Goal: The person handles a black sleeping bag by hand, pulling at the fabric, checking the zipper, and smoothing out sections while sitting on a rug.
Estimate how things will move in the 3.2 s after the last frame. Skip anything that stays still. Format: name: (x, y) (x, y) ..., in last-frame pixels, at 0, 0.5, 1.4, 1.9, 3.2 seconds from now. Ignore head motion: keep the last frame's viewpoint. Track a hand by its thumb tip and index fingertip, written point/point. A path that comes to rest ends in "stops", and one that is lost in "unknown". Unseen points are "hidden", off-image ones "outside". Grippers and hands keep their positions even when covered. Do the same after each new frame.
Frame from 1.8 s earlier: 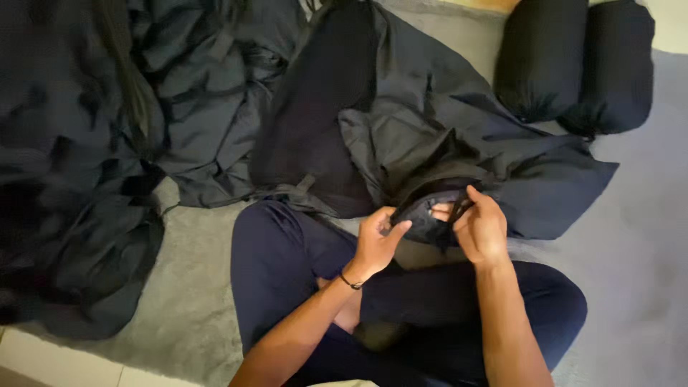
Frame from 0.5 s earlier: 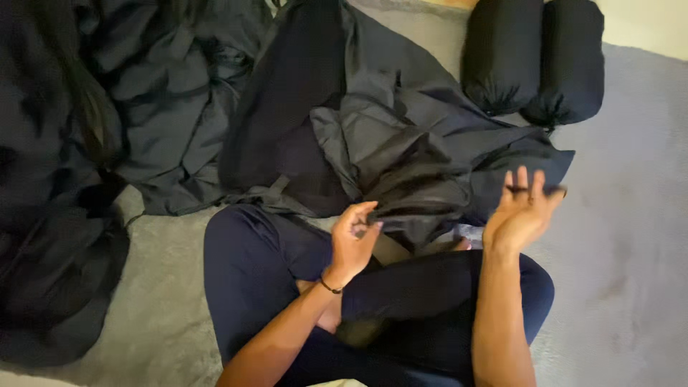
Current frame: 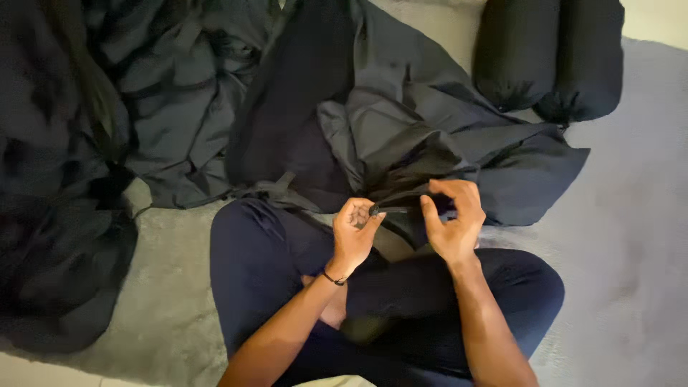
left hand: (381, 212)/(374, 208) (376, 215)/(372, 211) (383, 215)/(379, 216) (385, 214)/(378, 219) (406, 231)/(392, 208)
right hand: (424, 195)/(431, 185) (375, 222)/(386, 207) (390, 208)/(389, 206) (417, 195)/(416, 198) (414, 202)/(414, 213)

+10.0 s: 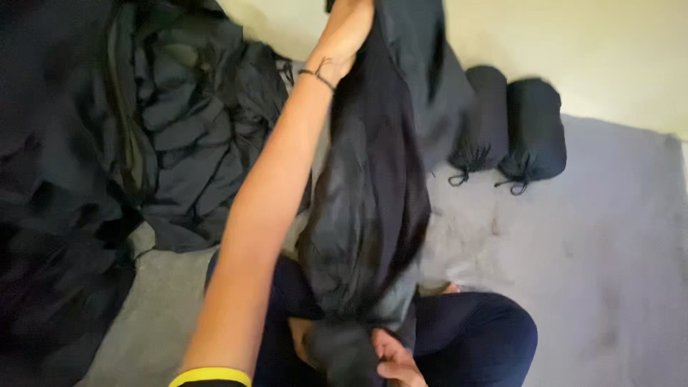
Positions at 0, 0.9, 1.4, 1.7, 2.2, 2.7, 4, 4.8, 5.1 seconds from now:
black sleeping bag: (371, 183) (348, 173) (347, 167) (347, 163) (345, 157) (347, 161) (348, 154) (340, 154) (340, 159)
right hand: (378, 359)/(382, 350) (405, 231)/(439, 181) (378, 245)/(395, 221) (382, 255)/(393, 255) (384, 230)/(379, 231) (386, 239)/(391, 243) (387, 236)/(391, 237) (376, 250)/(383, 254) (381, 262)/(391, 267)

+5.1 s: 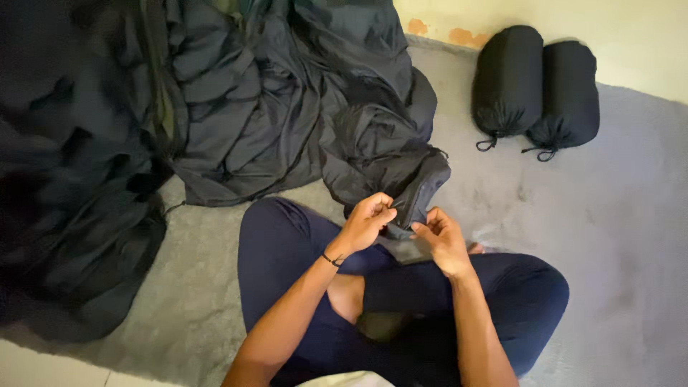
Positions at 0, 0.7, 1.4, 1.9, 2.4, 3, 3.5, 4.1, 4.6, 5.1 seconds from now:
black sleeping bag: (376, 120) (386, 141) (382, 144) stops
left hand: (394, 212)/(392, 212) (389, 224)/(384, 240) (386, 221)/(383, 236) (373, 211)/(376, 226) (375, 212)/(379, 218) (399, 244)/(398, 210) (389, 228)/(390, 233) (390, 223)/(387, 228) (382, 221)/(378, 216) (384, 216)/(382, 220)
right hand: (413, 224)/(422, 229) (401, 250)/(410, 248) (413, 236)/(413, 246) (392, 258)/(395, 253) (398, 244)/(405, 237) (416, 232)/(414, 243) (400, 245)/(410, 248) (392, 253)/(400, 249) (391, 257)/(404, 261) (394, 258)/(411, 258)

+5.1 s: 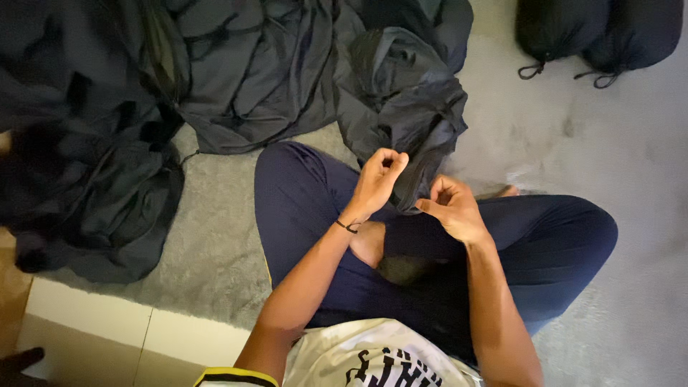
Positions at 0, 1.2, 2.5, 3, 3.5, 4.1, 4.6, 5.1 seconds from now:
black sleeping bag: (402, 75) (399, 80) (399, 83) (398, 84) (398, 85) stops
left hand: (405, 158)/(403, 163) (401, 161)/(398, 169) (399, 161)/(398, 174) (394, 159)/(394, 163) (399, 161)/(395, 170) (401, 172)/(396, 169) (392, 160)/(394, 169) (394, 159)/(394, 172)
right hand: (415, 204)/(434, 204) (415, 208)/(435, 206) (414, 201)/(433, 204) (415, 195)/(425, 196) (414, 194)/(429, 179) (434, 174)/(432, 183) (436, 180)/(443, 179) (424, 178)/(420, 188)

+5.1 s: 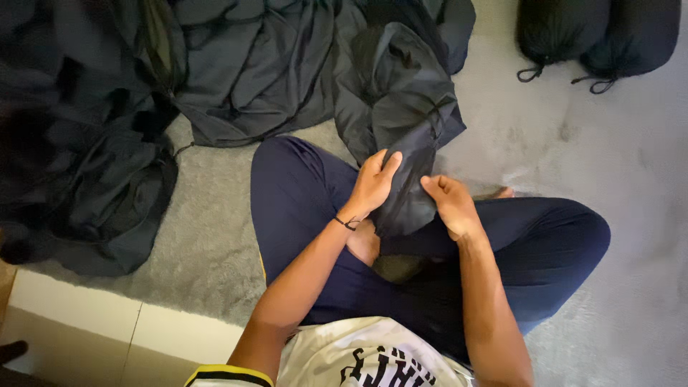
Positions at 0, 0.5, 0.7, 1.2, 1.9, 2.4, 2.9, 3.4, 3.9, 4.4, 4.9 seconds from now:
left hand: (394, 156)/(394, 169) (392, 153)/(388, 171) (393, 154)/(384, 170) (393, 155)/(385, 169) (396, 171)/(390, 173) (389, 155)/(381, 166) (402, 161)/(390, 168) (390, 153)/(383, 169) (395, 157)/(387, 170) (391, 178)/(394, 160) (392, 155)/(391, 163)
right hand: (424, 176)/(419, 186) (430, 179)/(436, 187) (430, 180)/(442, 182) (434, 178)/(446, 167) (432, 173)/(435, 180) (421, 178)/(428, 176) (430, 170)/(428, 187) (431, 172)/(443, 181) (439, 171)/(449, 172) (438, 169)/(437, 178) (442, 168)/(438, 176)

